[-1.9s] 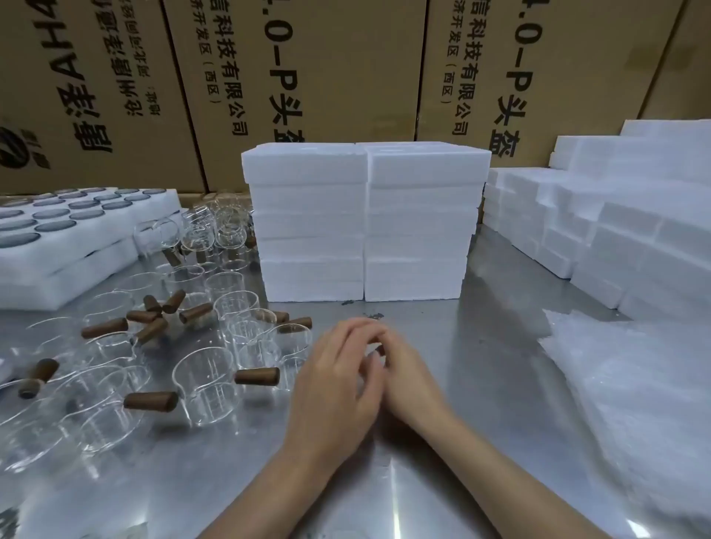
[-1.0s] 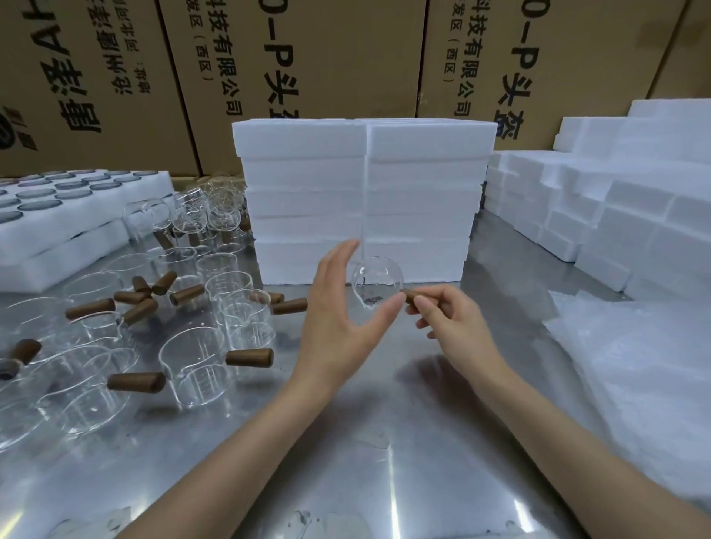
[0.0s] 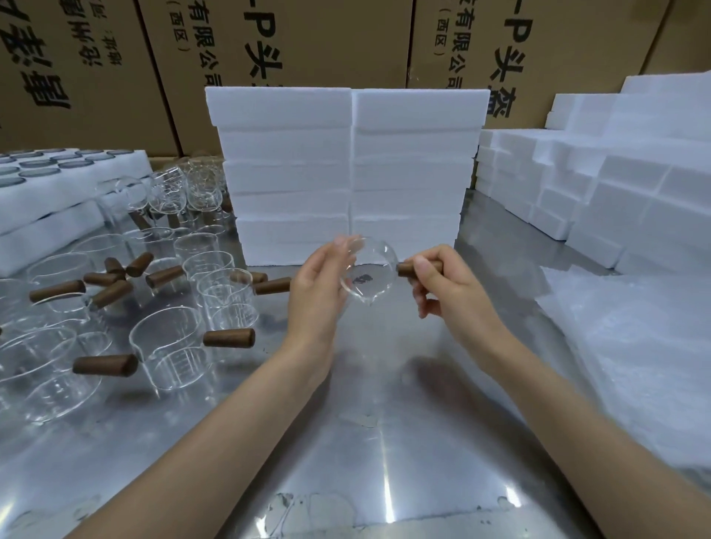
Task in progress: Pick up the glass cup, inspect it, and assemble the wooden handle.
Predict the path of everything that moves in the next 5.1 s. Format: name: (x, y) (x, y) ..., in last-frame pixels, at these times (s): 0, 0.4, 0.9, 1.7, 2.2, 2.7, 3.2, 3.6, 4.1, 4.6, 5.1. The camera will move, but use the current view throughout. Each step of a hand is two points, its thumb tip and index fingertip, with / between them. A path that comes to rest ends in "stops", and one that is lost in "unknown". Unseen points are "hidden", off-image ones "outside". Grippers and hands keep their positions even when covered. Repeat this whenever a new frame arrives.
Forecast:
glass cup with wooden handle: (369, 268) (389, 263) (364, 273) (376, 270) (373, 262) (389, 268) (390, 252) (389, 252) (358, 278) (369, 280) (371, 284)
left hand: (345, 240)/(365, 242) (383, 271)/(377, 231) (400, 275)/(362, 249) (391, 255)/(372, 277) (412, 271)/(384, 228) (378, 256)/(389, 240) (409, 294)/(386, 222) (404, 275)/(386, 224) (382, 253)/(346, 253) (403, 268)/(366, 258) (401, 296)/(379, 253)
right hand: (414, 257)/(405, 267) (431, 252)/(421, 261) (409, 261)/(407, 273) (404, 263)/(402, 272) (401, 263)/(403, 285) (421, 253)/(416, 284) (419, 256)/(408, 285) (417, 258)/(401, 286) (387, 272)/(386, 297) (395, 274)/(398, 281) (394, 278)/(410, 312)

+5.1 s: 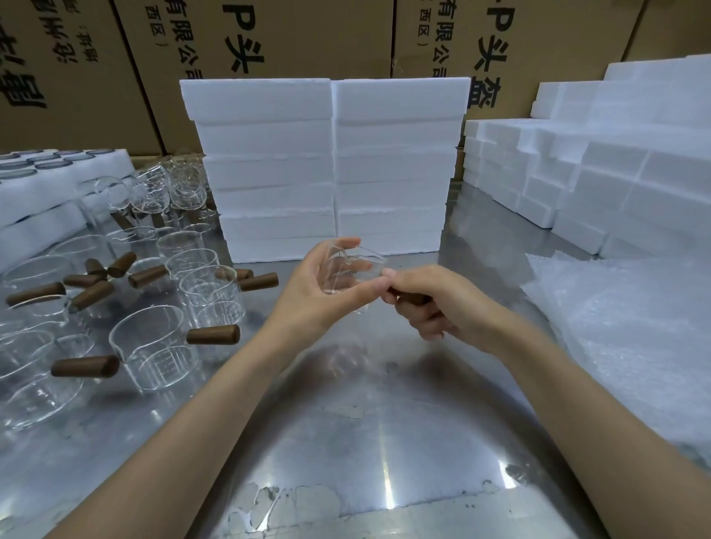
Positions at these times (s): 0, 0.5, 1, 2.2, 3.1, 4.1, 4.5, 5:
glass cup with wooden handle: (354, 276) (330, 259) (357, 245) (371, 258) (374, 253) (365, 246) (372, 236) (359, 261)
left hand: (385, 286)/(362, 244) (361, 254)/(333, 227) (372, 278)/(333, 209) (378, 280)/(359, 224) (375, 275)/(353, 225) (370, 270)/(349, 215) (351, 230)/(337, 222) (364, 273)/(351, 246)
right hand: (378, 268)/(394, 302) (392, 242)/(380, 260) (423, 221)/(417, 232) (381, 253)/(377, 248) (373, 263)/(385, 244) (374, 260)/(379, 243) (394, 248)/(376, 245) (403, 236)/(400, 240)

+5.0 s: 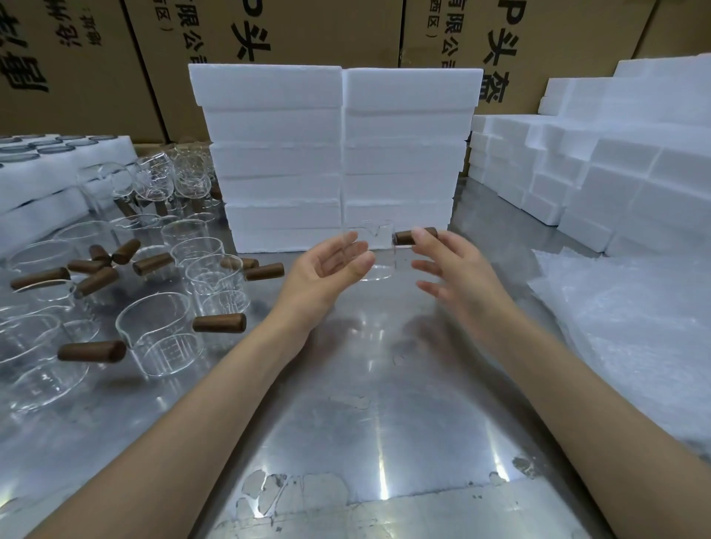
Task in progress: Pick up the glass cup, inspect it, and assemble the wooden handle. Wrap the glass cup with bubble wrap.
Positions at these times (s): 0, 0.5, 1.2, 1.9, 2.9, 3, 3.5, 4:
glass cup with wooden handle: (370, 251) (378, 275) (383, 279) (383, 279) (383, 279) (383, 279) hidden hidden
bubble wrap sheet: (634, 333) (634, 333) (634, 333) (691, 326) (492, 314) (459, 328) (420, 307) (377, 245)
left hand: (372, 265)/(359, 238) (376, 283)/(363, 257) (377, 266)/(349, 229) (369, 248)/(355, 225) (414, 270)/(399, 244) (440, 290)/(416, 249) (395, 247)/(371, 222) (297, 201)/(308, 209)
right hand: (413, 228)/(408, 232) (422, 251)/(417, 256) (538, 267)/(559, 255) (592, 246)/(577, 195) (465, 187)/(455, 186) (426, 208)/(419, 206) (441, 205)/(421, 191) (453, 227)/(448, 248)

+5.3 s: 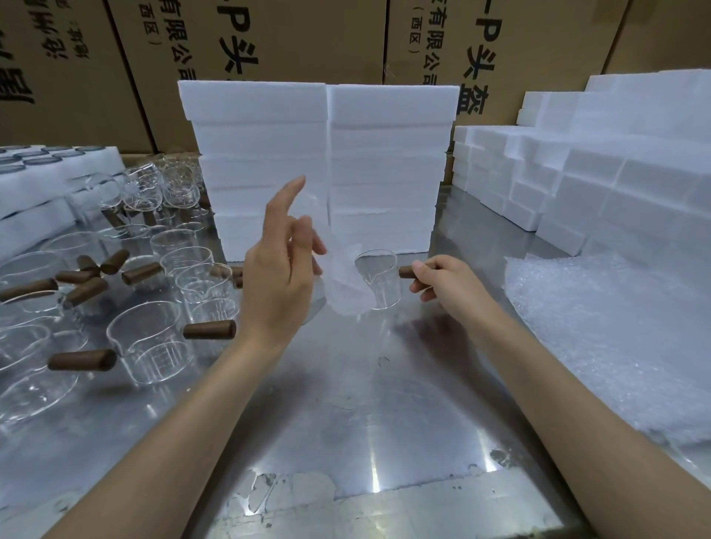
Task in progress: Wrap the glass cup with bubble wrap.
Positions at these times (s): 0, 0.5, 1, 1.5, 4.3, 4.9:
glass cup with wooden handle: (377, 280) (417, 248) (402, 224) (356, 270) (344, 265) (319, 262)
bubble wrap sheet: (339, 267) (337, 288) (335, 281) (329, 308) (382, 274) (353, 251)
left hand: (304, 214)/(300, 177) (305, 281)/(324, 254) (348, 294)/(346, 288) (340, 272)/(332, 270) (348, 252)/(343, 258) (292, 230)/(315, 247)
right hand: (415, 258)/(416, 274) (463, 236)/(447, 245) (443, 226)/(434, 234) (396, 254)/(387, 264) (395, 273)/(378, 248) (370, 311)/(373, 255)

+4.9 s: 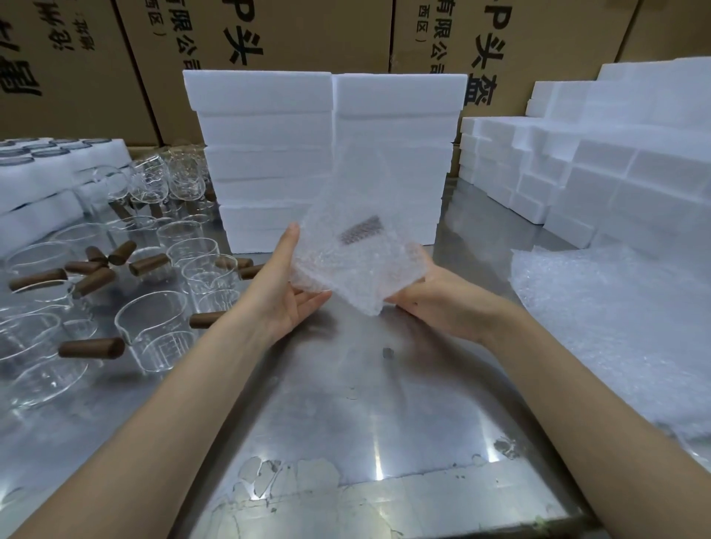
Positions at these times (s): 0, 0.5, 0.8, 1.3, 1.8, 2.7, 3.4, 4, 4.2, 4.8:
glass cup with wooden handle: (324, 253) (346, 278) (349, 282) (348, 292) (356, 293) (356, 294) (362, 296) (358, 300) (366, 297) (369, 294)
bubble wrap sheet: (358, 242) (391, 244) (377, 253) (362, 270) (373, 266) (356, 265) (372, 283) (366, 289) (386, 284) (389, 284)
left hand: (297, 221)/(320, 238) (324, 236)/(334, 255) (328, 238)/(335, 273) (344, 266)/(347, 271) (387, 282)/(372, 247) (359, 259)/(366, 242) (379, 283)/(354, 306) (378, 292)/(364, 293) (392, 301)/(358, 304) (392, 301)/(370, 282)
right hand: (375, 302)/(378, 247) (428, 243)/(420, 253) (406, 251)/(389, 239) (362, 283)/(372, 255) (387, 242)/(392, 253) (365, 257)/(358, 258) (372, 281)/(359, 259) (390, 288)/(354, 274) (435, 261)/(404, 234) (408, 232)/(399, 263)

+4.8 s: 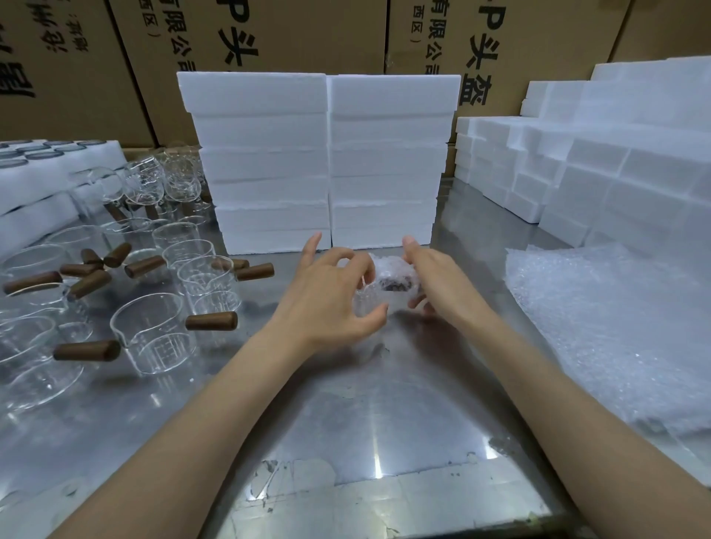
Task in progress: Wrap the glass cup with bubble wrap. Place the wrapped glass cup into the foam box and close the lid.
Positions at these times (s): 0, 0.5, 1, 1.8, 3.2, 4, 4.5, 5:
glass cup with wooden handle: (364, 295) (364, 292) (365, 291) (400, 306) (400, 306) (400, 306) (413, 302) (350, 202)
bubble wrap sheet: (384, 284) (371, 286) (374, 282) (414, 304) (414, 304) (414, 304) (429, 300) (370, 202)
white foam box lid: (393, 93) (393, 93) (393, 93) (393, 93) (389, 193) (404, 212) (494, 221) (500, 217)
white foam box base: (391, 130) (391, 130) (391, 130) (391, 130) (388, 234) (383, 262) stops
left hand: (388, 301)/(366, 283) (390, 294)/(364, 274) (384, 293)/(370, 277) (335, 144)/(321, 130) (338, 266)/(315, 226) (359, 278)/(339, 228) (445, 313)/(410, 238) (373, 209)/(346, 173)
right hand: (403, 233)/(395, 263) (376, 256)/(399, 289) (395, 256)/(414, 295) (470, 110)/(449, 127) (449, 225)/(446, 217) (473, 205)/(468, 204) (552, 240)/(552, 235) (557, 242)/(555, 235)

